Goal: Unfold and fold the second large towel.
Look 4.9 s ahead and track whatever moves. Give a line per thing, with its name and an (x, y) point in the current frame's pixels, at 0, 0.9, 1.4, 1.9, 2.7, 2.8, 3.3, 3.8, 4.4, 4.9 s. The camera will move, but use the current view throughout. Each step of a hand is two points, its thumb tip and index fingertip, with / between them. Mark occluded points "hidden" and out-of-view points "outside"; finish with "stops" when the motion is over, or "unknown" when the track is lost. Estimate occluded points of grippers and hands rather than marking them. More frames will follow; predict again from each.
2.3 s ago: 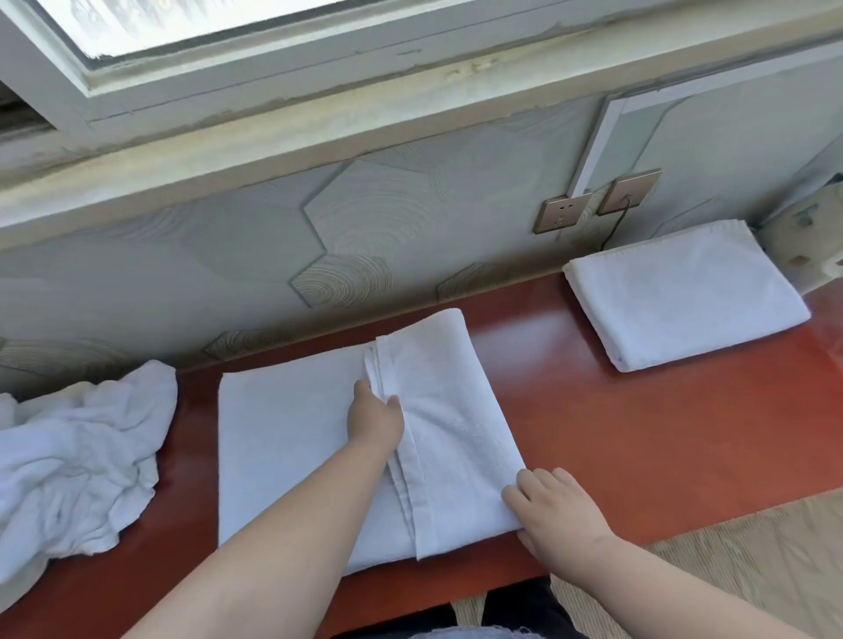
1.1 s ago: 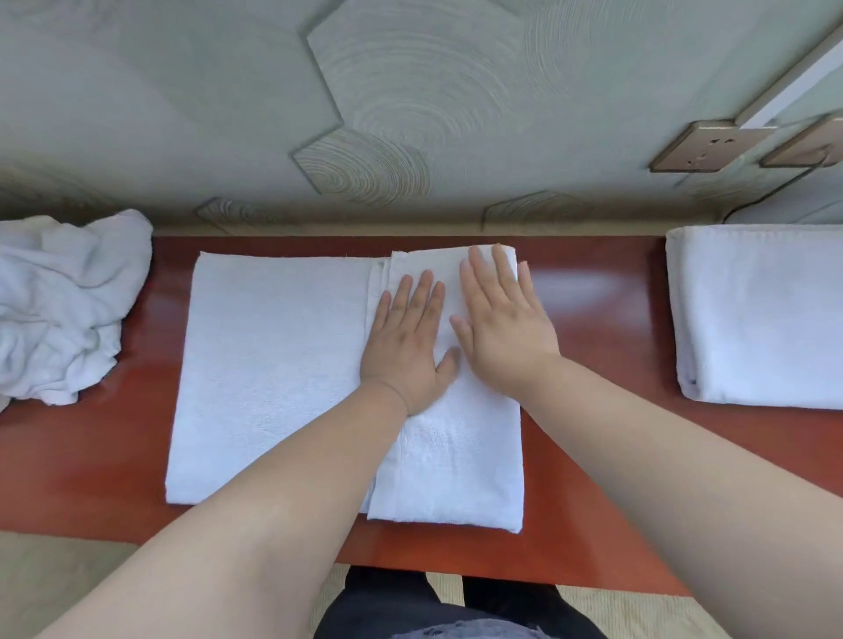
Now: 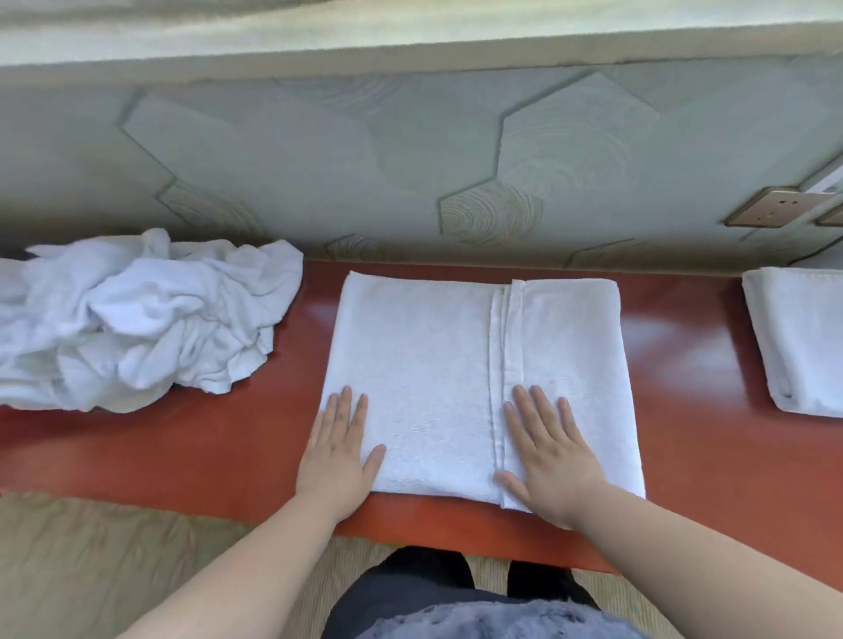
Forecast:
white bath towel: (481, 389) (410, 422) (498, 408) (541, 390) (547, 398) (547, 398) (535, 380) (560, 388) (707, 371) outside
left hand: (375, 442)/(355, 397) (303, 472)/(295, 457) (439, 497)/(447, 458) (623, 510)/(644, 497) (594, 517)/(617, 474) (568, 511)/(591, 463) (401, 395)/(420, 337) (494, 364)/(475, 385) (611, 354)/(600, 335) outside
right hand: (499, 469)/(510, 408) (349, 300)/(333, 294) (459, 256)/(444, 252) (601, 303)/(598, 289) (569, 342)/(564, 298) (556, 329)/(552, 285) (616, 363)/(659, 366) (653, 368)/(668, 397) outside outside

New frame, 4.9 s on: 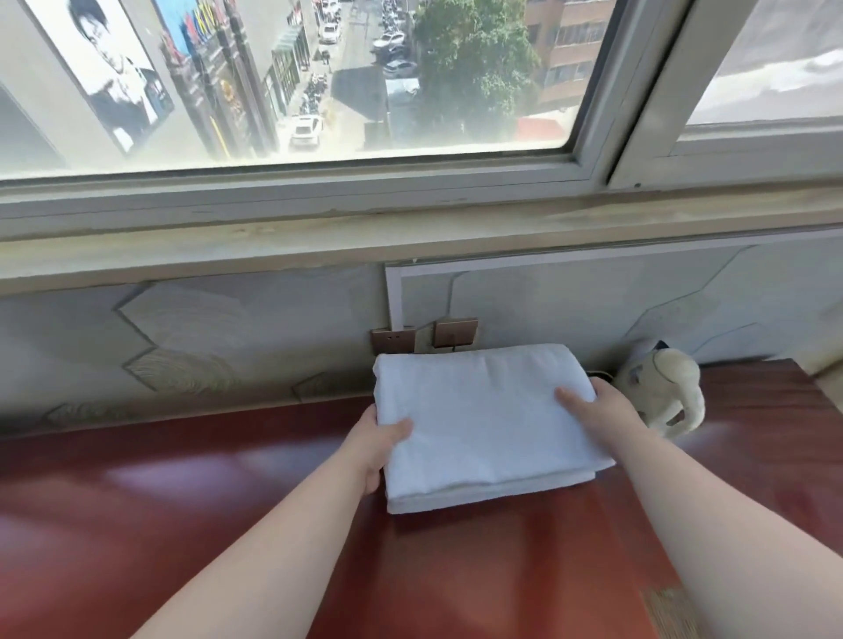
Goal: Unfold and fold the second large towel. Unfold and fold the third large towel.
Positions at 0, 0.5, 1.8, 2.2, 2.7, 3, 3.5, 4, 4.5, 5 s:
left hand: (415, 423)/(404, 407) (425, 432)/(406, 427) (452, 435)/(427, 392) (443, 422)/(407, 387) (447, 426)/(403, 390) (430, 496)/(416, 453) (410, 499)/(408, 503) (302, 556)/(294, 543) outside outside
right hand: (556, 388)/(568, 390) (563, 422)/(578, 433) (501, 417)/(506, 378) (533, 377)/(559, 362) (523, 406)/(535, 374) (551, 464)/(555, 424) (561, 494)/(560, 484) (443, 491)/(447, 474) (143, 561)/(172, 524) outside

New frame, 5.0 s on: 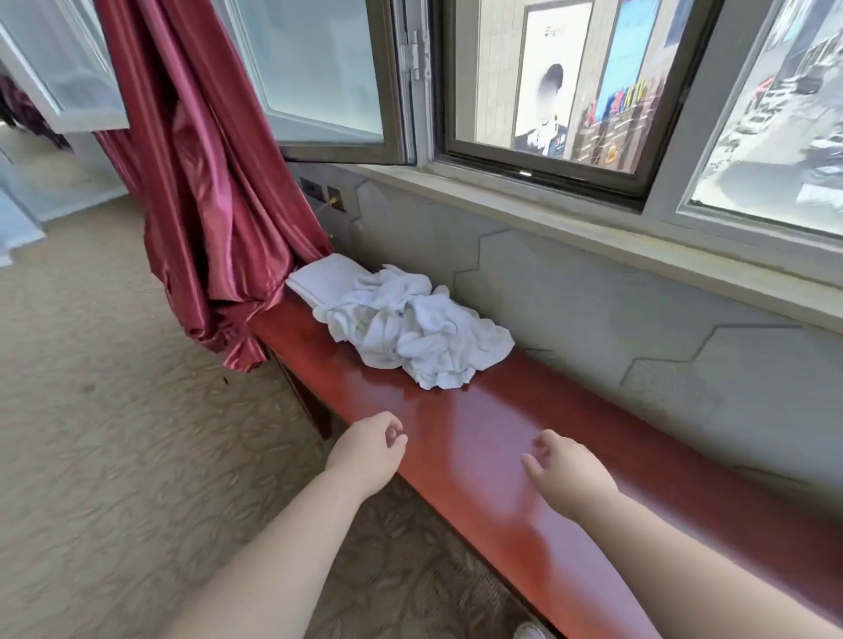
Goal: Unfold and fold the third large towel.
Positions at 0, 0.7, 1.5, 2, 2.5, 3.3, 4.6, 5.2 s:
white bath towel: (445, 340) (445, 340) (438, 350) (469, 358) (500, 415) (504, 468) (477, 444) (533, 464)
left hand: (402, 435)/(403, 432) (366, 341)/(366, 340) (414, 306)/(425, 289) (464, 297)/(461, 303) (495, 384)/(502, 392) (504, 396)/(507, 386) (507, 372)/(522, 345) (581, 442)/(580, 431)
right hand: (524, 451)/(535, 443) (453, 344)/(459, 343) (435, 313)/(439, 316) (512, 318)/(500, 330) (564, 388)/(572, 414) (562, 444)/(573, 454) (544, 400)/(537, 388) (750, 487)/(747, 455)

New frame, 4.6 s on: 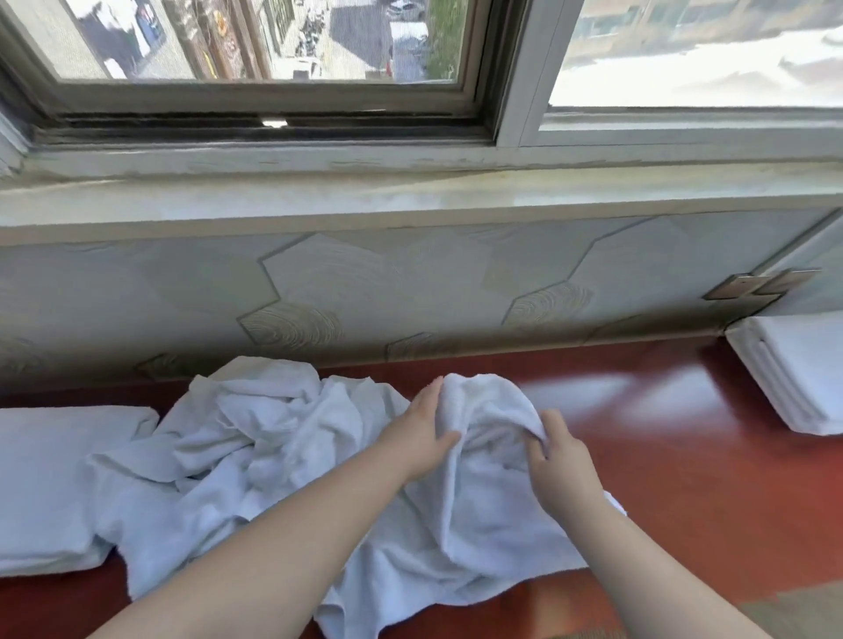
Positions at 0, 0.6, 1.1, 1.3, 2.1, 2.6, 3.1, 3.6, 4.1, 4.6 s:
white bath towel: (454, 507) (544, 479) (540, 467) (553, 478) (557, 494) (585, 492) (571, 495) (604, 498) (599, 500) (522, 501)
crumpled white towel: (237, 455) (237, 455) (237, 455) (237, 455) (237, 455) (237, 455) (237, 455) (237, 455) (237, 455) (265, 450)
left hand: (459, 430)/(438, 375) (589, 449)/(557, 425) (625, 536)/(618, 508) (658, 509)/(662, 516) (657, 527)/(633, 509) (728, 526)/(730, 536) (635, 547)/(595, 493) (660, 540)/(645, 535) (545, 515)/(528, 499) (404, 488)/(383, 437)
right hand: (536, 440)/(531, 439) (766, 406)/(745, 377) (710, 455)/(704, 454) (697, 454)/(694, 446) (678, 484)/(680, 491) (782, 499)/(809, 509) (684, 453)/(688, 451) (721, 425)/(724, 397) (712, 411)/(706, 400) (499, 474)/(492, 462)

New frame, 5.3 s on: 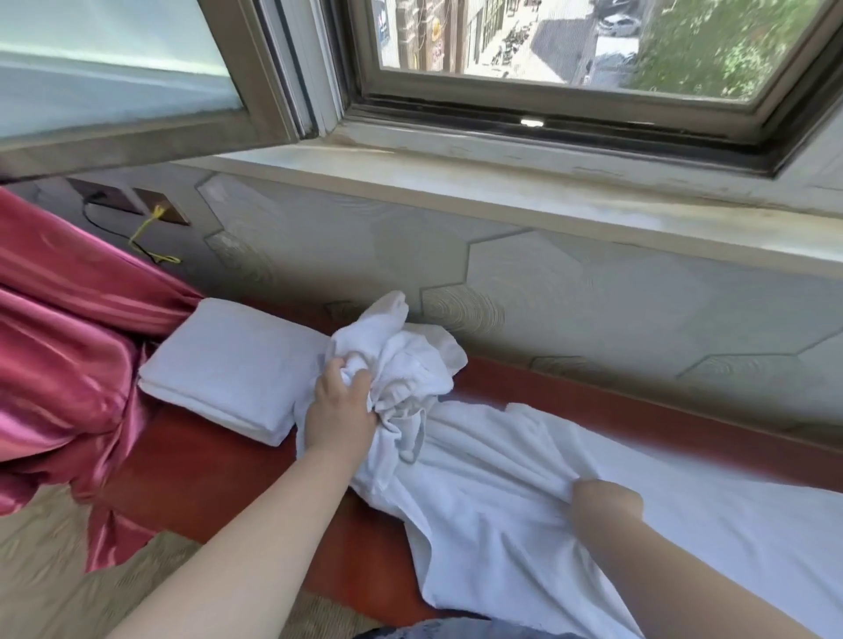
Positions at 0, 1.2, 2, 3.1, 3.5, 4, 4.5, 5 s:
white bath towel: (580, 527) (585, 514) (572, 517) (702, 557) (764, 593) outside outside outside
crumpled white towel: (385, 375) (360, 374) (343, 369) (326, 389) stops
left hand: (367, 414)/(362, 383) (393, 435)/(423, 387) (372, 411)/(402, 365) (499, 472)/(505, 418) (571, 478)/(582, 485) (779, 420)/(794, 470) (830, 513)/(786, 502) outside
right hand: (589, 514)/(580, 498) (543, 517)/(528, 496) (494, 490)/(504, 427) (572, 534)/(564, 478) (612, 542)/(618, 469) outside outside outside

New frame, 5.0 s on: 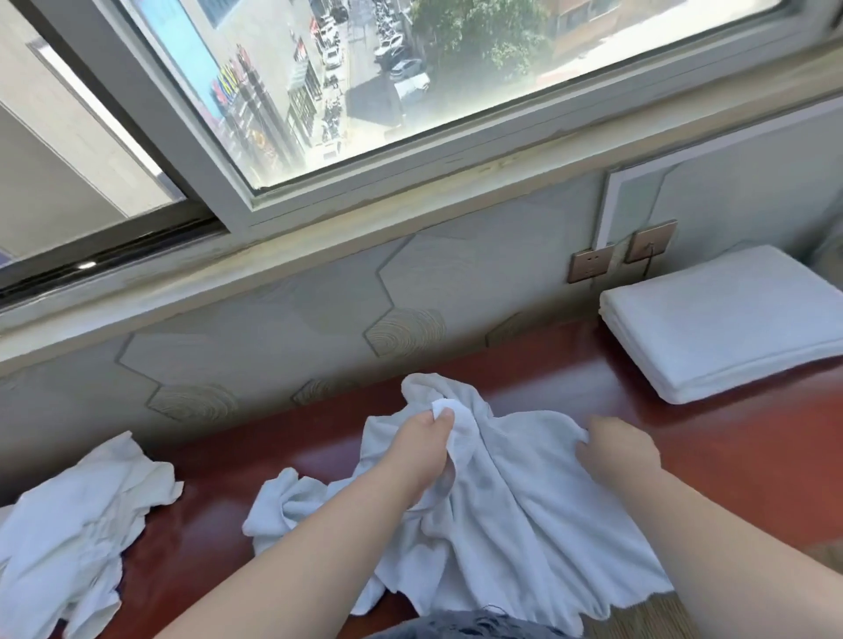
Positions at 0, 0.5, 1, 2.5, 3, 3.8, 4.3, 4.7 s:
white bath towel: (481, 514) (488, 514) (399, 522) outside outside outside (165, 597) (276, 546)
left hand: (446, 409)/(458, 417) (456, 404)/(466, 422) (364, 433)/(374, 387) outside outside outside/(38, 448) (104, 523)/(103, 534) (144, 604)/(139, 615)
right hand: (588, 444)/(591, 444) (467, 404)/(505, 409) (383, 427)/(363, 403) outside outside (33, 483)/outside (187, 530)/(178, 544) (335, 505)/(329, 491)

